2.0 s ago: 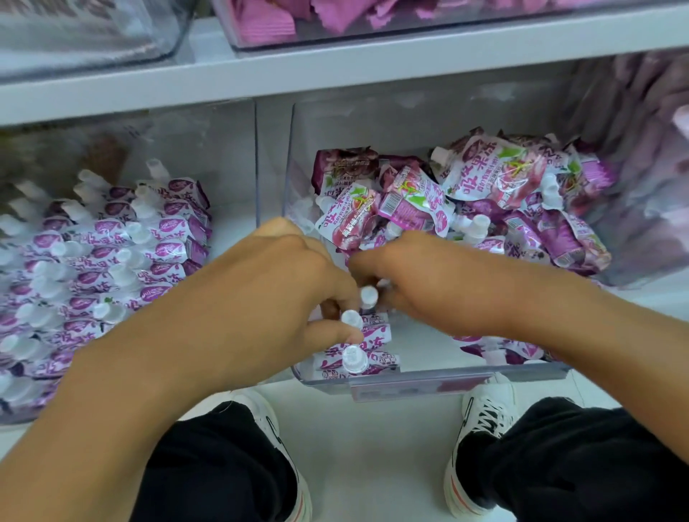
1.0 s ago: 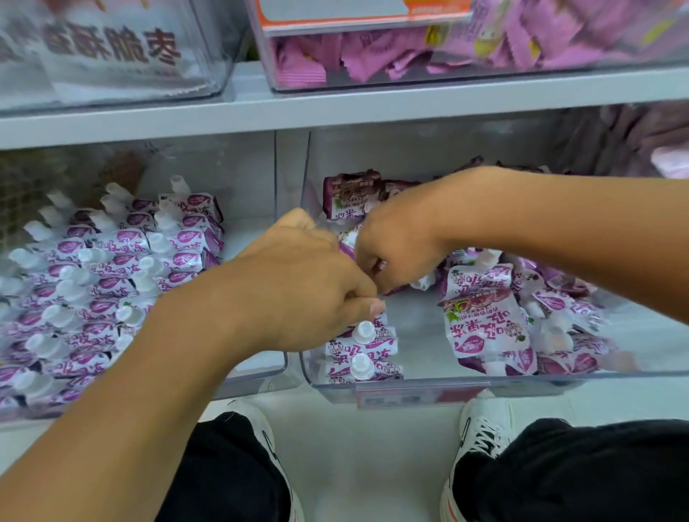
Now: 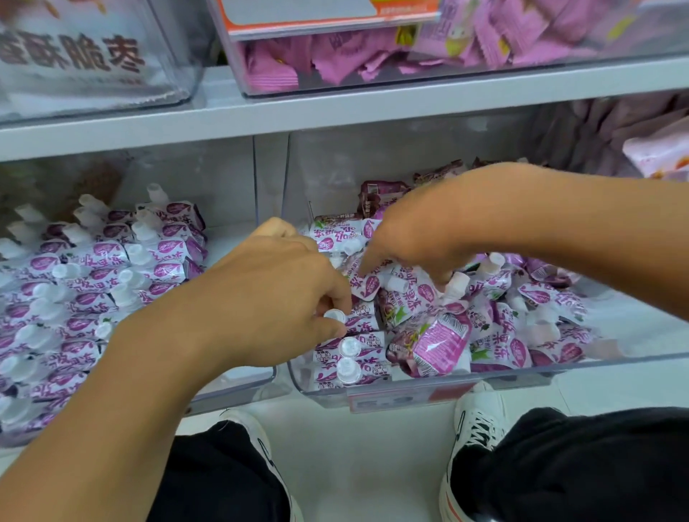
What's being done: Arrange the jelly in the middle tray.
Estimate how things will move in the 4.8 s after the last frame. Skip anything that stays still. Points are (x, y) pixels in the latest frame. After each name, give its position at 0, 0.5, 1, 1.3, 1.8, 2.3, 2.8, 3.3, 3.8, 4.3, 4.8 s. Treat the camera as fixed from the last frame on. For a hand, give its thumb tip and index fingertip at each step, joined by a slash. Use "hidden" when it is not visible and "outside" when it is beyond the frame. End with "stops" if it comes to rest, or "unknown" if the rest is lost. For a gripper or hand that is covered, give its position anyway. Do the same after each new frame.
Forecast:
purple and white jelly pouch: (364, 278) (362, 282) (359, 274) (352, 280) (364, 276) (360, 272) (350, 286) (346, 293) stops
purple and white jelly pouch: (340, 235) (340, 235) (351, 232) (358, 231) (367, 229) (380, 234) (381, 234) (347, 270) (345, 267) (353, 259) (349, 270)
left hand: (367, 317)/(361, 299) (366, 317)/(362, 300) (363, 303)/(345, 289) (356, 275)/(335, 241) (377, 300)/(345, 267) (352, 256)/(358, 251) (356, 286)/(354, 264) (348, 262)/(347, 236) (347, 272)/(334, 245) (345, 268)/(329, 242) (338, 265)/(321, 242)
right hand: (434, 284)/(356, 270) (412, 311)/(339, 276) (339, 261)/(343, 265) (329, 253)/(329, 252) (409, 306)/(396, 268) (467, 279)/(386, 278) (384, 213)/(417, 223) (367, 240)/(344, 258) (346, 244)/(331, 236) (350, 242)/(345, 221) (386, 254)/(353, 228)

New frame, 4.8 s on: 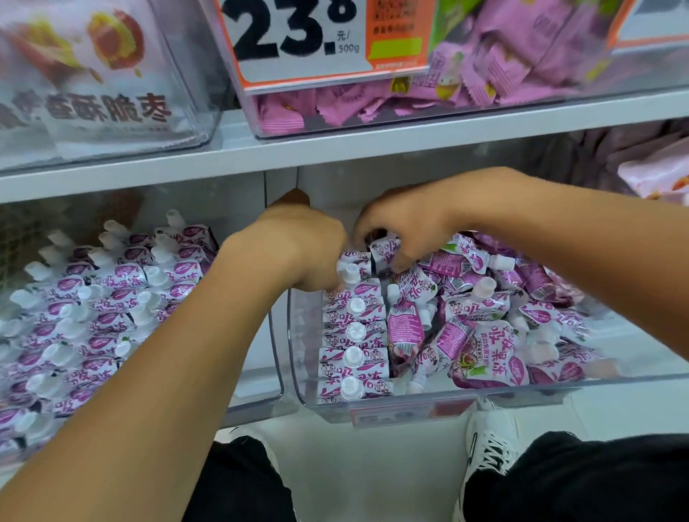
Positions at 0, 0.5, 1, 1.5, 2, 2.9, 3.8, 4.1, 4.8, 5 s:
purple and white jelly pouch: (354, 291) (336, 296) stops
purple and white jelly pouch: (354, 264) (351, 254) (351, 264) (342, 271) (342, 271) (342, 271) (342, 271) (328, 260) (333, 266) (335, 264)
purple and white jelly pouch: (385, 251) (383, 222) (353, 243) (354, 248) (355, 246) (345, 245) (331, 249) hidden hidden hidden
dark purple jelly pouch: hidden hidden hidden (381, 230) (358, 209) hidden hidden hidden hidden hidden
left hand: (344, 285)/(328, 263) (345, 291)/(332, 258) (338, 275)/(319, 265) (332, 259)/(327, 245) (328, 242)/(331, 237) (329, 243)/(308, 228) (343, 246)/(344, 208) (326, 294)/(343, 258) (345, 264)/(337, 238) (332, 249)/(326, 242)
right hand: (391, 275)/(359, 249) (387, 200)/(395, 203) (348, 247)/(342, 233) (392, 225)/(383, 211) (358, 203)/(349, 193) (365, 226)/(357, 224) (354, 258)/(366, 262) (334, 314)/(331, 281) (365, 259)/(354, 269) (374, 221)/(354, 223)

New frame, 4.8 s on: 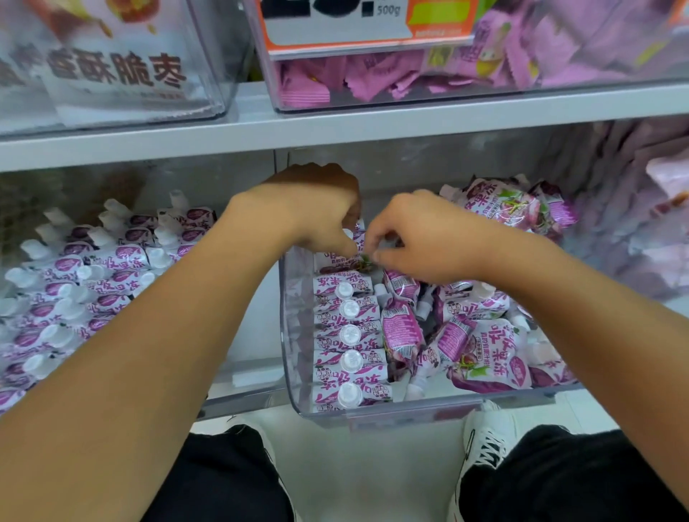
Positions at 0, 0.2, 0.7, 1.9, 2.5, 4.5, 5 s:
purple and white jelly pouch: (342, 256) (344, 254) (339, 260) (339, 258) (337, 270) hidden hidden
purple and white jelly pouch: hidden hidden (348, 232) (342, 235) (330, 247) stops
dark purple jelly pouch: hidden hidden hidden (357, 205) (332, 216) stops
purple and white jelly pouch: (402, 333) (402, 333) (402, 333) (402, 333) (402, 333) hidden (483, 263)
left hand: (356, 254)/(348, 227) (343, 239)/(337, 231) (331, 258)/(334, 219) (343, 260)/(332, 204) (293, 208)/(321, 175) unknown
right hand: (379, 250)/(366, 260) (388, 211)/(366, 213) (379, 278)/(383, 263) (356, 205)/(362, 188) (345, 199)/(355, 203) unknown

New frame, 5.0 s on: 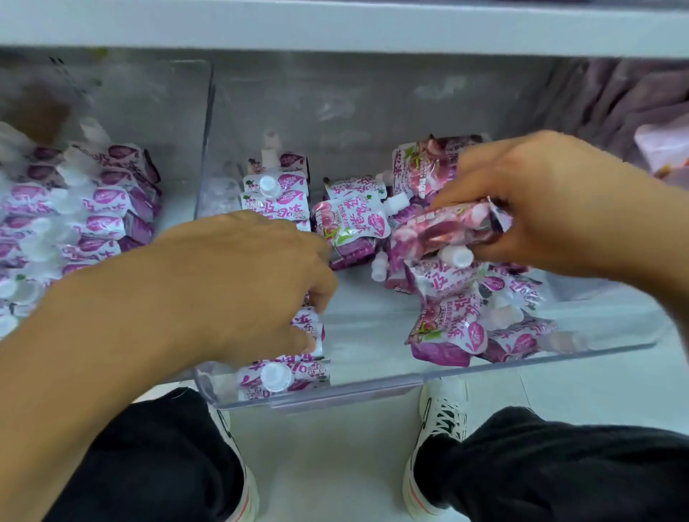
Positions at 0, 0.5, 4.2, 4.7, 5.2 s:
purple and white jelly pouch: (444, 230) (441, 191) hidden hidden hidden
purple and white jelly pouch: hidden hidden (383, 273) (367, 295) (364, 296)
purple and white jelly pouch: hidden hidden hidden (410, 270) (381, 267)
right hand: (453, 256)/(436, 233) (475, 232)/(540, 171) (377, 257)/(365, 242) (403, 288)/(435, 267) (377, 268)/(394, 252)

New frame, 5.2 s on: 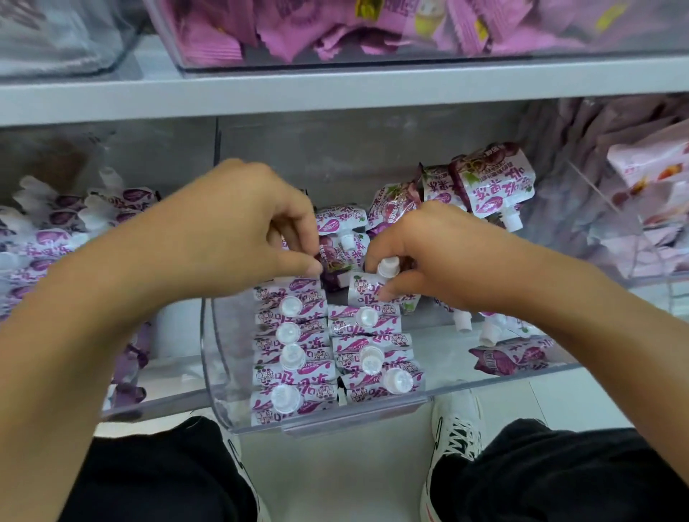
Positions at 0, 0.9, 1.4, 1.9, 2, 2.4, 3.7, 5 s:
purple and white jelly pouch: (380, 290) (410, 297) (411, 293) (357, 288) stops
purple and white jelly pouch: hidden (405, 247) (385, 248) (367, 249) (362, 248) (342, 228) (351, 245) (346, 260)
purple and white jelly pouch: hidden hidden hidden hidden hidden hidden (397, 237) (372, 242)
left hand: (326, 276)/(318, 263) (387, 293)/(370, 294) (415, 289)/(391, 287) (360, 281)/(333, 284) (362, 282)/(330, 286) (344, 279)/(353, 292) (359, 248)/(363, 217) (359, 253)/(361, 254)
right hand: (376, 292)/(391, 275) (400, 263)/(387, 248) (461, 291)/(479, 260) (372, 270)/(345, 244) (372, 249)/(342, 231) (362, 219)/(359, 211) (407, 219)/(372, 202) (381, 263)/(349, 239)

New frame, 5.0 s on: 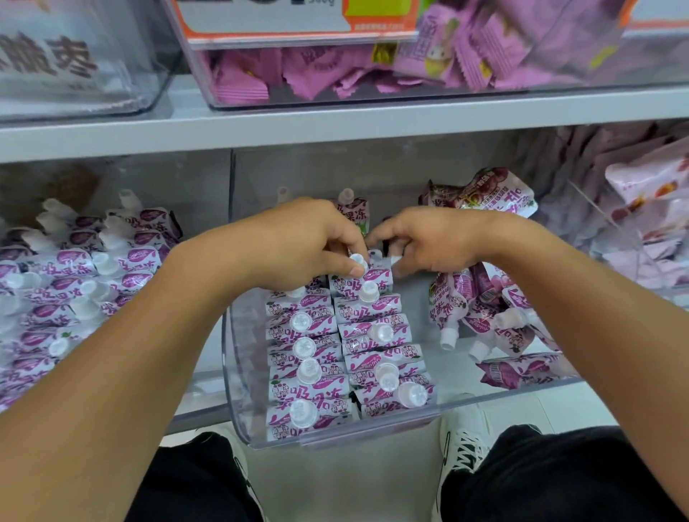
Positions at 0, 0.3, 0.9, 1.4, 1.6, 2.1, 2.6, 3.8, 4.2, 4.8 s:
purple and white jelly pouch: (379, 258) (369, 257) (363, 241) (373, 259) (372, 259) (354, 265) stops
purple and white jelly pouch: (351, 213) (351, 213) (349, 213) (353, 244) (351, 246) (348, 250) (354, 246) stops
purple and white jelly pouch: hidden hidden (413, 253) (413, 253) (413, 253) (413, 253) (413, 253) (408, 259) (404, 261) (407, 215)
left hand: (368, 270)/(370, 271) (341, 230)/(339, 215) (349, 250)/(350, 246) (352, 242)/(351, 248) (366, 234)/(383, 221) (352, 226)/(350, 239) (342, 248)/(350, 234) (374, 228)/(369, 238) (324, 242)/(348, 240) (339, 247)/(348, 241)
right hand: (389, 278)/(357, 255) (355, 254)/(377, 253) (373, 206)/(344, 204) (395, 232)/(357, 237) (407, 240)/(385, 232) (372, 268)/(365, 268) (362, 246)/(354, 231) (409, 257)/(385, 228) (417, 274)/(417, 245) (407, 178)/(417, 179)

